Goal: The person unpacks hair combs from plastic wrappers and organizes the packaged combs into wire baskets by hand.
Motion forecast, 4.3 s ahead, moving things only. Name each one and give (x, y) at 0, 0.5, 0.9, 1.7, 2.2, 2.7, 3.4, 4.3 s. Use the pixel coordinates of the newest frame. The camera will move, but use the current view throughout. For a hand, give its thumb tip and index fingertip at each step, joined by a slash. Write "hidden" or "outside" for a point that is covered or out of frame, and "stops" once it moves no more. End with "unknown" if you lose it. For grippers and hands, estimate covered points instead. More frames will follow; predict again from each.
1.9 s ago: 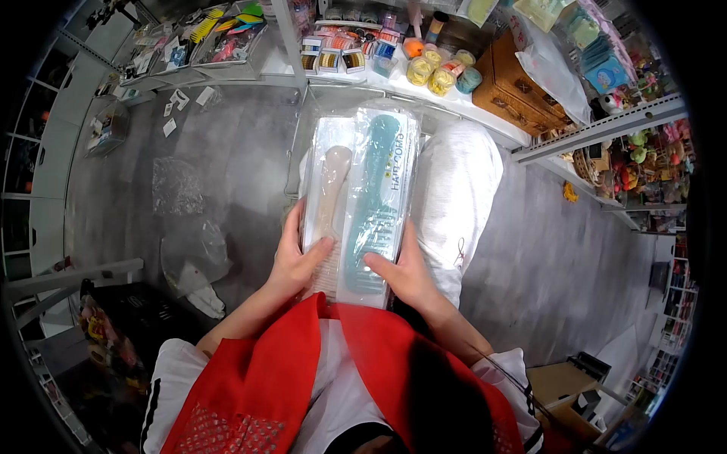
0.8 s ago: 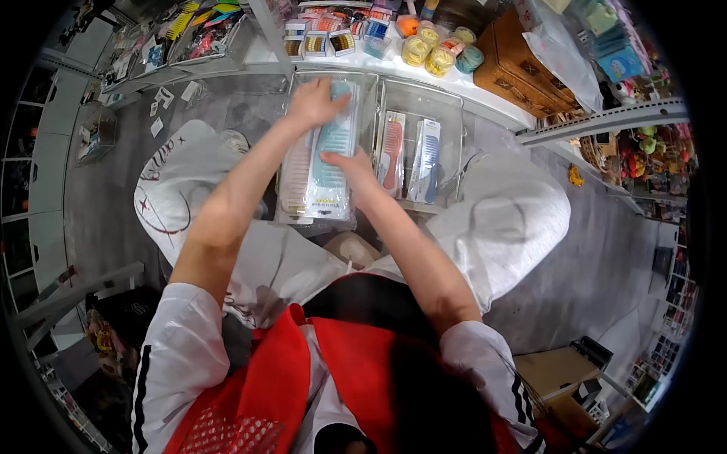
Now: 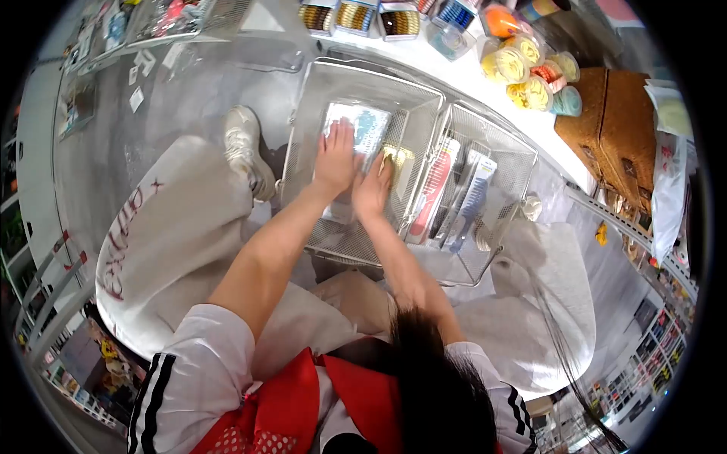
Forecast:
wrapped bundle of teal and beige combs: (352, 153) (348, 176) stops
clear plastic bag: (148, 177) (148, 177) (148, 177) (166, 192) (43, 230) (341, 250) (345, 137) (374, 157)
left hand: (361, 154)/(349, 123) (159, 435)/(138, 423) (194, 261)/(195, 255) (197, 215)/(196, 212) (55, 296)/(44, 289) (411, 340)/(424, 339) (325, 233)/(326, 227) (381, 287)/(395, 264)
right hand: (357, 176)/(376, 154) (365, 196)/(362, 178) (412, 228)/(413, 217) (413, 254)/(417, 246) (426, 269)/(430, 253) (465, 334)/(483, 283) (450, 210)/(447, 210) (419, 200)/(422, 208)

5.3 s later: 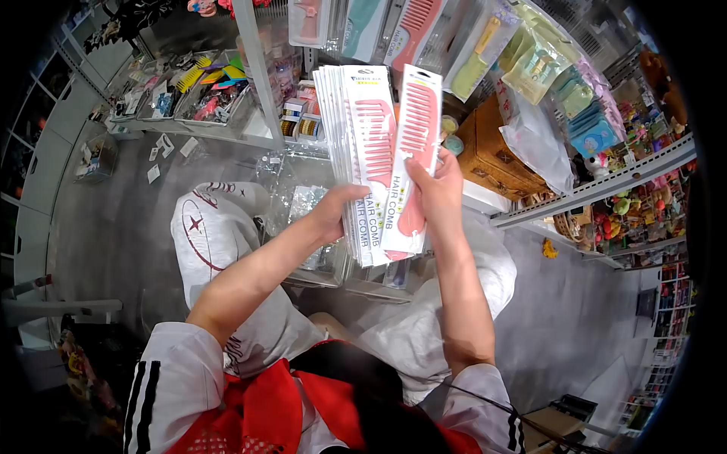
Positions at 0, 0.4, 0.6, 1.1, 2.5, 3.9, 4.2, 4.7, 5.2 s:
stack of packaged pink combs: (377, 162) (363, 156) (374, 150) (374, 157) (381, 156) (381, 156) (409, 164) (411, 167) (420, 169)
left hand: (365, 190)/(383, 185) (363, 187)/(376, 172) (360, 185)/(371, 168) (365, 179)/(373, 167) (353, 156)/(369, 151) (352, 150)/(369, 151) (351, 148)/(351, 139) (340, 141)/(344, 145) (342, 142)/(349, 135)
right hand: (413, 159)/(422, 143) (380, 188)/(380, 176) (406, 172)/(408, 165) (393, 178)/(398, 161) (427, 165)/(422, 154) (393, 169)/(400, 148) (437, 156)/(435, 140) (429, 162)/(428, 142) (436, 165)/(438, 144)

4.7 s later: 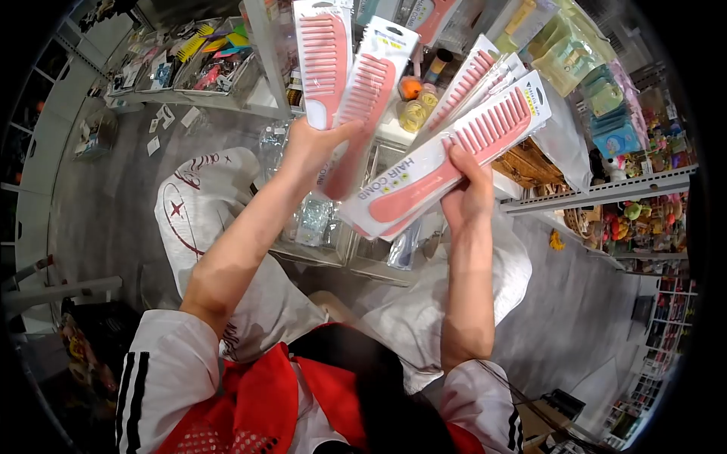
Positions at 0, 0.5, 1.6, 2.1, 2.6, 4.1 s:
clear plastic bag: (284, 167) (284, 167) (284, 167) (284, 167) (284, 167) (318, 184)
stack of packaged pink combs: (432, 150) (441, 154) (424, 179) (397, 207) (446, 177) (391, 263)
left hand: (352, 115)/(356, 120) (355, 117)/(363, 109) (413, 176)/(398, 152) (403, 227)/(399, 186) (422, 223)/(419, 172) (305, 188)/(307, 182)
right hand: (453, 148)/(452, 124) (460, 150)/(462, 127) (407, 202)/(415, 177) (384, 211)/(403, 200) (448, 168)/(453, 161) (402, 284)/(385, 269)

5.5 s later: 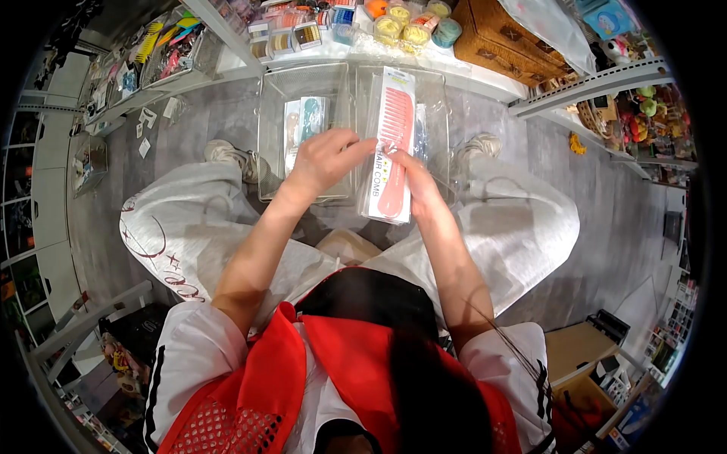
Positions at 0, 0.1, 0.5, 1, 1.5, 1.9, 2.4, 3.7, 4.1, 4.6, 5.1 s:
clear plastic bag: (398, 131) (397, 132) (400, 128) (424, 94) (417, 98) (423, 105) (421, 99) (439, 124) (435, 114) (424, 99) (416, 119)
stack of packaged pink combs: (392, 145) (393, 144) (397, 146) (416, 122) (394, 110) (399, 112) (403, 110) (404, 121) (413, 97) (360, 100) (357, 113)
left hand: (363, 151)/(371, 143) (362, 148)/(368, 140) (356, 144)/(362, 134) (358, 137)/(358, 131) (382, 170)/(388, 130) (368, 179)/(384, 167) (375, 171)/(382, 141) (359, 164)/(374, 144) (335, 122)/(334, 90) (337, 40)/(349, 45) (359, 124)/(367, 129)
right hand: (389, 150)/(378, 150) (392, 148)/(380, 149) (393, 149)/(384, 148) (436, 120)/(405, 105) (383, 123)/(384, 114) (388, 121)/(390, 115) (390, 119)/(392, 110) (389, 124)/(392, 120) (408, 104)/(403, 100) (355, 126)/(353, 112) (357, 134)/(386, 100)

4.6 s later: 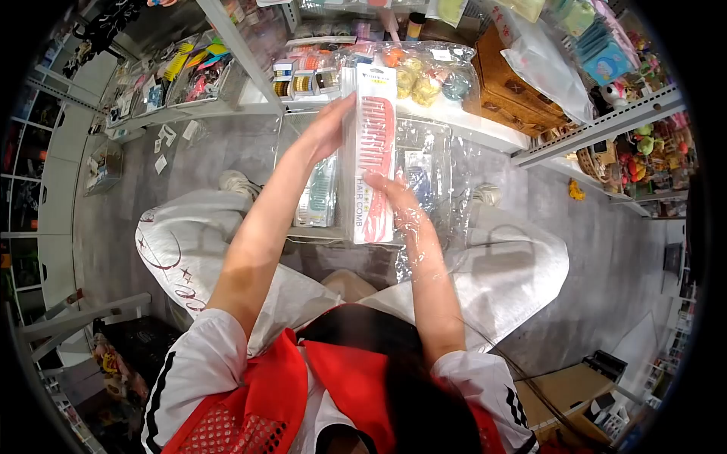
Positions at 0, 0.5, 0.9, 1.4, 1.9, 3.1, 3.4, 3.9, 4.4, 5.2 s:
clear plastic bag: (429, 153) (422, 171) (405, 183) (391, 181) (378, 183) (376, 168) (358, 156) (331, 148) (335, 159) (316, 175)
stack of packaged pink combs: (371, 153) (371, 163) (369, 168) (377, 174) (376, 173) (361, 181) (360, 169) (355, 175) (326, 160) (314, 187)
left hand: (356, 95)/(366, 100) (369, 174)/(375, 178) (438, 247)/(460, 206) (411, 232)/(412, 224) (456, 260)/(456, 255) (319, 154)/(347, 148) (313, 154)/(340, 146) (309, 157)/(324, 152) (291, 151)/(311, 150) (294, 163)/(310, 171)
right hand: (366, 177)/(365, 163) (366, 183)/(395, 153) (361, 199)/(381, 166) (356, 192)/(381, 163) (347, 187)/(366, 156) (350, 206)/(348, 180) (343, 159)/(356, 133) (325, 149)/(329, 144) (382, 162)/(369, 150) (300, 162)/(301, 166)

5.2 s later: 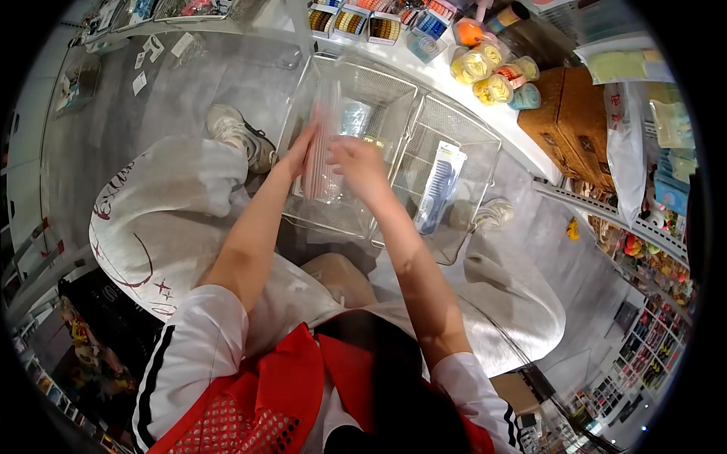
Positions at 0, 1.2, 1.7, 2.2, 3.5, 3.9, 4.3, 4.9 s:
clear plastic bag: (335, 142) (349, 141) (328, 157) stops
stack of packaged pink combs: (323, 145) (316, 135) (304, 159) stops
stack of packaged blue combs: (440, 187) (439, 181) (434, 175) (441, 173) (476, 107) (500, 109) (512, 120) (500, 119)
left hand: (314, 124)/(328, 135) (382, 123)/(377, 97) (433, 191)/(421, 187) (446, 193)/(435, 190) (474, 175)/(486, 126) (480, 156)/(486, 128) (474, 150)/(476, 116) (475, 145)/(473, 115)
right hand: (334, 147)/(331, 147) (423, 196)/(449, 200) (426, 200)/(444, 201) (422, 192)/(439, 197) (593, 223)/(583, 187) (552, 162)/(544, 142) (548, 184)/(556, 140) (517, 172)/(525, 137)

